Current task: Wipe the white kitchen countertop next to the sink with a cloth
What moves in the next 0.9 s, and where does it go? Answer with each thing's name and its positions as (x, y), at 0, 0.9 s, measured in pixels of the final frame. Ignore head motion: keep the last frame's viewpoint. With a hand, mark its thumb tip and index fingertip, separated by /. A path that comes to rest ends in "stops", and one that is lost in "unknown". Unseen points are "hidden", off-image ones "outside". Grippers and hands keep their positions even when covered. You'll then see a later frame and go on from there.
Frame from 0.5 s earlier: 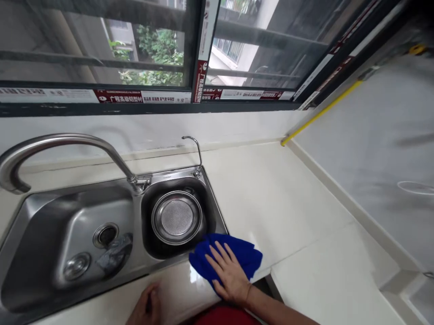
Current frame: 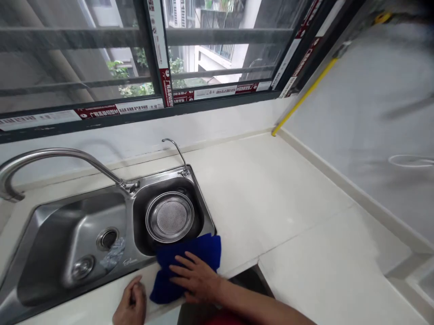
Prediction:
blue cloth: (186, 266) (265, 247)
left hand: (137, 284)/(137, 278) (132, 296)/(133, 287)
right hand: (184, 295)/(169, 279) (250, 258)/(240, 242)

